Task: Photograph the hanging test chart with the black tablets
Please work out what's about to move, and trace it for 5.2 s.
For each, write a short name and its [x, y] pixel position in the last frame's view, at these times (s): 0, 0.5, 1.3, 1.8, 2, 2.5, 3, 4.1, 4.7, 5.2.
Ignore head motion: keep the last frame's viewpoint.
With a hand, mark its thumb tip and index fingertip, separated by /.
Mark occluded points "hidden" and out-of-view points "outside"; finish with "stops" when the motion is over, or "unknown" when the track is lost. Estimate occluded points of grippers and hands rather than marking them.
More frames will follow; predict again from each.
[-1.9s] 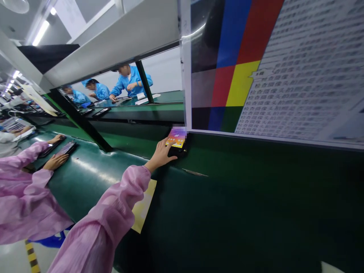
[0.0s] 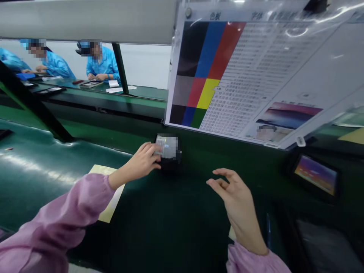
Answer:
black tablet: [167, 148] [159, 197] [157, 203] [158, 207] [157, 208] [156, 209] [156, 209] [178, 185] [223, 169] [224, 166]
black tray: [168, 155] [162, 198] [154, 205] stops
left hand: [160, 166]/[158, 163] [143, 173]/[145, 171] [142, 164]/[146, 169] [138, 169]/[146, 170] [137, 170]/[146, 171] [137, 170]/[147, 172] [138, 170]/[148, 172] [160, 198]/[157, 172] [183, 217]/[177, 173] [183, 216]/[177, 169]
right hand: [207, 178]/[215, 173] [184, 189]/[184, 184] [178, 196]/[172, 185] [180, 195]/[175, 185] [180, 195]/[174, 186] stops

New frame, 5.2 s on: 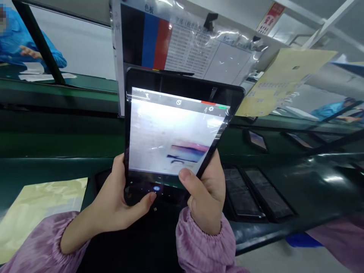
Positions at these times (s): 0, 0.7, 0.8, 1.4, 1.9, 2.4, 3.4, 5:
black tablet: [173, 138] [172, 140] [172, 140] [172, 140] [172, 140] [174, 138] [175, 134] [126, 204]
left hand: [151, 189]/[139, 152] [151, 191]/[137, 155] [151, 190]/[137, 154] [151, 190]/[138, 154] [151, 189]/[139, 157] [148, 194]/[140, 156] [129, 182]/[140, 151] [108, 201]/[111, 187]
right hand: [180, 162]/[189, 138] [177, 162]/[189, 139] [176, 163]/[190, 138] [176, 162]/[188, 139] [176, 162]/[189, 135] [178, 164]/[190, 139] [181, 163]/[194, 132] [183, 183]/[189, 172]

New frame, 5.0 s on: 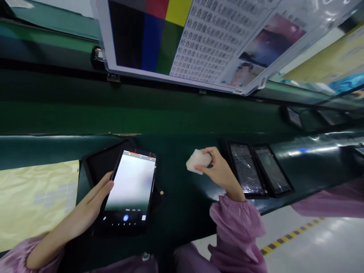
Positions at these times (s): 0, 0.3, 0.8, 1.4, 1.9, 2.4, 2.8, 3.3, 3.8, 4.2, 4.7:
black tablet: [131, 188] [134, 186] [135, 181] [135, 181] [135, 182] [135, 182] [137, 185] [127, 188] [128, 190] [160, 146] [180, 112]
black tray: [117, 173] [117, 173] [117, 173] [117, 173] [117, 173] [117, 173] [117, 173] [127, 186] [131, 189] [148, 143] [165, 114]
white foam pad: [198, 162] [171, 141] [161, 145] [161, 146] [161, 145] [161, 145] [163, 145] [174, 139] [168, 146] [178, 143] [177, 151]
left hand: [110, 186]/[113, 170] [123, 192]/[113, 162] [128, 203]/[113, 161] [126, 209]/[116, 162] [125, 213]/[113, 161] [123, 217]/[117, 162] [112, 176]/[102, 156] [100, 184]/[87, 167] [125, 235]/[89, 201] [131, 166]/[114, 130] [144, 127]/[138, 109]
right hand: [195, 166]/[201, 153] [172, 145]/[179, 136] [161, 148]/[163, 143] [160, 147]/[163, 145] [160, 148]/[163, 145] [160, 147]/[163, 144] [161, 147]/[167, 141] [176, 139]/[180, 132] [171, 144]/[171, 137] [182, 141]/[179, 131] [184, 148]/[173, 139]

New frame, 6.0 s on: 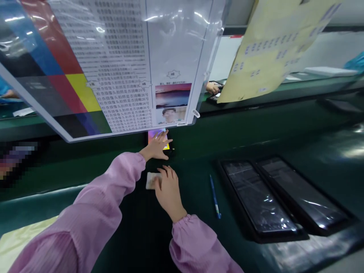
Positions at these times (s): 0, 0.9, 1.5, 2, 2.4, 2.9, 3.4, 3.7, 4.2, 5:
black tablet: [159, 140] [137, 134] stops
black tablet: [11, 162] [11, 162] [11, 162] [19, 152] [29, 151] [44, 150] [52, 149] [62, 148] [83, 208] [90, 241]
black tray: [160, 143] [138, 137] stops
black tray: [14, 165] [14, 165] [14, 165] [14, 165] [14, 165] [38, 155] [44, 156] [54, 155] [82, 214] [88, 246]
white foam pad: [153, 180] [154, 177] [156, 175] [160, 173] [161, 173] [161, 172] [167, 172] [175, 173] [180, 173] [180, 173]
left hand: [169, 155]/[171, 140] [15, 219]/[9, 206] [9, 184]/outside [44, 165]/[35, 159] [34, 164]/[22, 157] [36, 168]/[26, 165] [43, 164]/[43, 162] [51, 156]/[57, 156] [44, 257]/[51, 228] [98, 193]/[104, 187]

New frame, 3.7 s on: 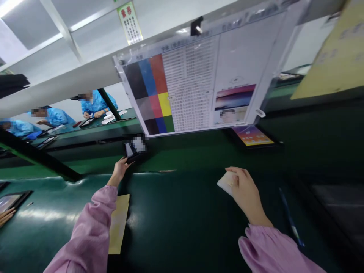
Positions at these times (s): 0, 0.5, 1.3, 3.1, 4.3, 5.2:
black tablet: [136, 147] [157, 189] [159, 215] [179, 142] [155, 160] [146, 161]
black tray: [136, 150] [160, 191] [160, 218] hidden hidden hidden
left hand: [125, 153]/[127, 153] [128, 219]/[129, 202] [156, 185]/[159, 183] [159, 216]/[150, 175] [158, 210]/[147, 187] [160, 210]/[147, 188]
right hand: [236, 175]/[227, 171] [205, 186]/[204, 175] [174, 229]/[180, 204] [217, 157]/[207, 160] [203, 173]/[191, 154] unknown

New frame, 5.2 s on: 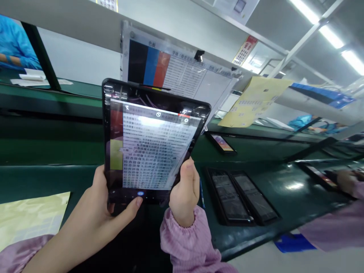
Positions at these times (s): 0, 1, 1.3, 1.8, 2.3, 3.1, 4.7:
black tablet: [151, 144] [153, 142] [154, 141] [156, 138] [157, 136] [157, 133] [122, 214]
left hand: [138, 192]/[121, 174] [138, 194]/[119, 176] [137, 195]/[119, 174] [135, 202]/[121, 181] unknown

